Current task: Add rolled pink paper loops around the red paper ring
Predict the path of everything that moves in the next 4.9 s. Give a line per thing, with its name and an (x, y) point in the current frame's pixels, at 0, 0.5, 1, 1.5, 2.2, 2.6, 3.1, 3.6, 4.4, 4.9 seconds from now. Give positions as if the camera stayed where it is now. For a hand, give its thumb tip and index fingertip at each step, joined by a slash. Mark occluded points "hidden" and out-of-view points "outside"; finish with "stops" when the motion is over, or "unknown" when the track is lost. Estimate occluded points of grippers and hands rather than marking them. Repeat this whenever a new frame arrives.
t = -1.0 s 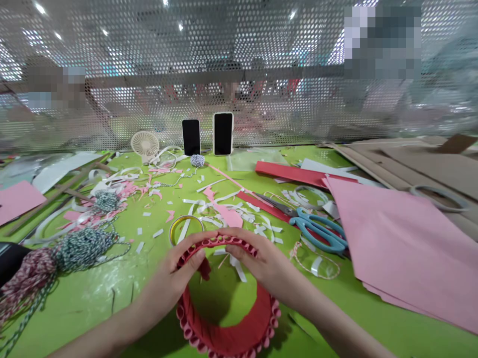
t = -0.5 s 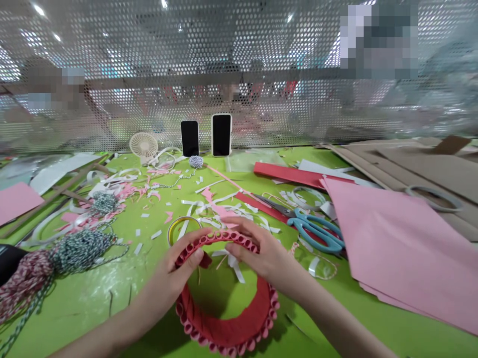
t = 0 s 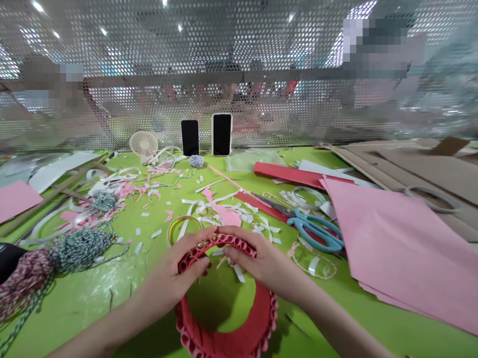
left hand: (210, 253)/(216, 229) (206, 253)/(216, 233) (210, 251)/(215, 229) (207, 250)/(217, 231) (207, 251)/(216, 232) (206, 251)/(217, 238) (206, 250)/(212, 229) (210, 253)/(219, 240) (212, 256)/(221, 235) (203, 246)/(212, 234)
right hand: (224, 246)/(210, 229) (222, 247)/(208, 231) (222, 244)/(208, 229) (222, 248)/(203, 240) (220, 248)/(208, 231) (219, 250)/(205, 240) (225, 241)/(213, 227) (219, 252)/(203, 242) (220, 246)/(207, 238) (219, 251)/(209, 226)

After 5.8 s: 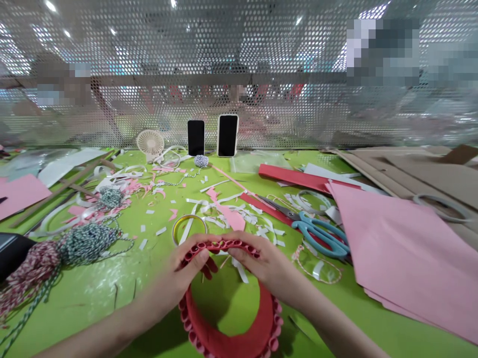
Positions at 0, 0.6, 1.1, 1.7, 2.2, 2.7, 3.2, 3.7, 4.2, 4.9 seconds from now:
red paper ring with pink loops: (230, 301) (228, 293) (224, 300) (225, 297) (227, 300) (225, 296) (227, 304) (228, 301) (223, 298) (217, 295)
left hand: (213, 248)/(222, 239) (215, 254)/(221, 227) (212, 256)/(222, 235) (210, 266)/(221, 252) (217, 266)/(223, 255) (209, 269)/(219, 249) (218, 271)/(222, 257) (219, 273)/(225, 252) (212, 243)/(214, 236) (214, 241)/(215, 235)
right hand: (227, 247)/(213, 240) (230, 241)/(217, 229) (225, 249)/(211, 243) (230, 254)/(211, 239) (233, 260)/(211, 241) (229, 256)/(211, 238) (232, 262)/(209, 244) (231, 259)/(211, 240) (228, 257)/(212, 240) (288, 215)/(281, 217)

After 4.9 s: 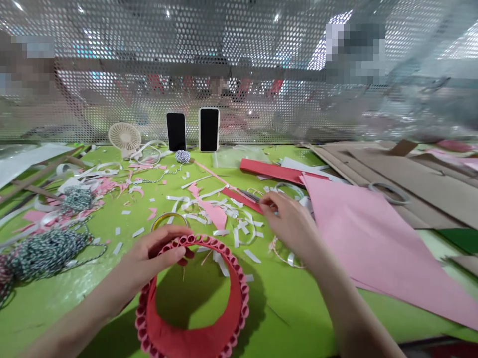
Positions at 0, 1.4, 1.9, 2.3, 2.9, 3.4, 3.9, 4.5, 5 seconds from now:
red paper ring with pink loops: (193, 298) (187, 287) (191, 302) (191, 303) (194, 310) (196, 313) (188, 273) (193, 287) (179, 292)
blue-handled scissors: (282, 216) (282, 216) (282, 216) (282, 216) (270, 199) (231, 205) stops
stack of large pink paper sheets: (373, 241) (373, 241) (380, 238) (380, 232) (370, 237) stops
thin red paper strip: (250, 204) (250, 204) (250, 204) (250, 204) (250, 204) (250, 204) (287, 236) (282, 226) (282, 226)
short pink and white twisted string: (288, 254) (288, 254) (288, 254) (288, 254) (288, 254) (288, 254) (287, 246) (243, 252) (216, 288)
left hand: (189, 242)/(193, 235) (184, 233)/(188, 227) (192, 241)/(194, 229) (192, 241)/(193, 228) (194, 244)/(195, 235) (194, 247)/(198, 239) (173, 233)/(176, 219) (181, 249)/(186, 227) (183, 251)/(183, 228)
right hand: (265, 209)/(259, 212) (272, 258)/(277, 273) (332, 259)/(321, 234) (316, 241)/(308, 221) (268, 202)/(268, 196) (283, 221)/(284, 223) (271, 212)/(265, 212) (238, 222)/(230, 223) (224, 252)/(210, 256)

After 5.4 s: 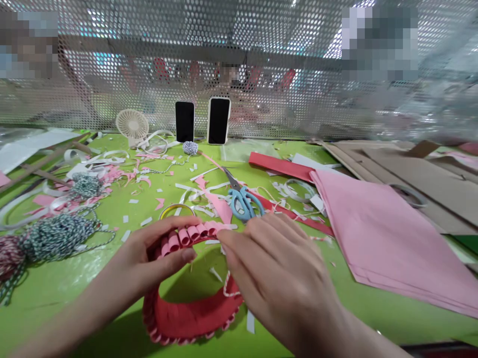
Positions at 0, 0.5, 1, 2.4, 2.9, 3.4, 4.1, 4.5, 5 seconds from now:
red paper ring with pink loops: (194, 283) (194, 295) (194, 293) (192, 300) (192, 301) (191, 306) (192, 310) (194, 309) (190, 301)
short pink and white twisted string: (228, 283) (230, 300) (230, 304) hidden hidden hidden hidden hidden hidden
left hand: (200, 245)/(200, 220) (201, 250)/(205, 225) (201, 247)/(206, 223) (200, 254)/(205, 230) (201, 255)/(206, 230) (204, 258)/(209, 232) (205, 260)/(211, 235) (207, 266)/(212, 235) (200, 255)/(203, 228)
right hand: (231, 242)/(218, 244) (228, 243)/(220, 241) (233, 250)/(222, 253) (233, 254)/(219, 257) (230, 253)/(222, 265) (227, 255)/(225, 277) (227, 251)/(226, 273) (231, 255)/(229, 274) (247, 266)/(230, 273)

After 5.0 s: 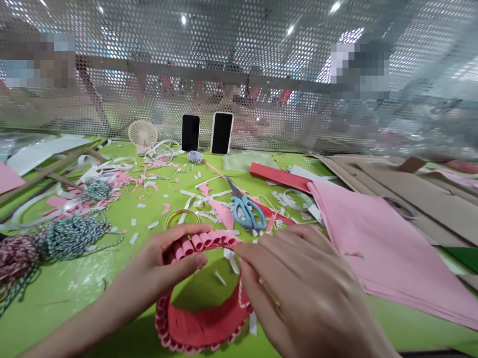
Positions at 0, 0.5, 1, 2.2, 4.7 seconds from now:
red paper ring with pink loops: (204, 290) (206, 293) (203, 288) (220, 271) (201, 272)
short pink and white twisted string: (241, 293) (342, 256) hidden (242, 270) (283, 262)
left hand: (212, 251)/(212, 230) (216, 259)/(217, 233) (208, 253)/(210, 228) (198, 234)/(215, 219) (202, 227)/(202, 216)
right hand: (255, 259)/(239, 267) (236, 249)/(233, 267) (238, 253)/(229, 267) (234, 231)/(221, 203) (240, 209)/(240, 201)

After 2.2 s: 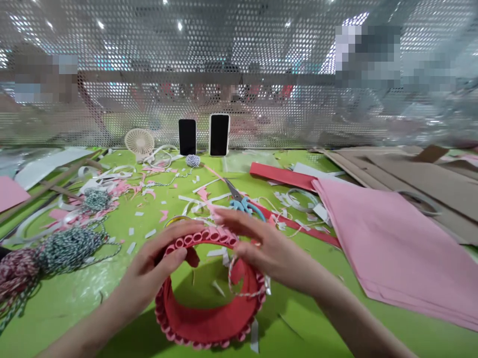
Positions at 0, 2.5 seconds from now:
red paper ring with pink loops: (211, 287) (197, 284)
short pink and white twisted string: (238, 283) (282, 273)
left hand: (189, 247)/(205, 230) (196, 237)/(199, 224)
right hand: (227, 242)/(214, 211) (238, 215)/(238, 205)

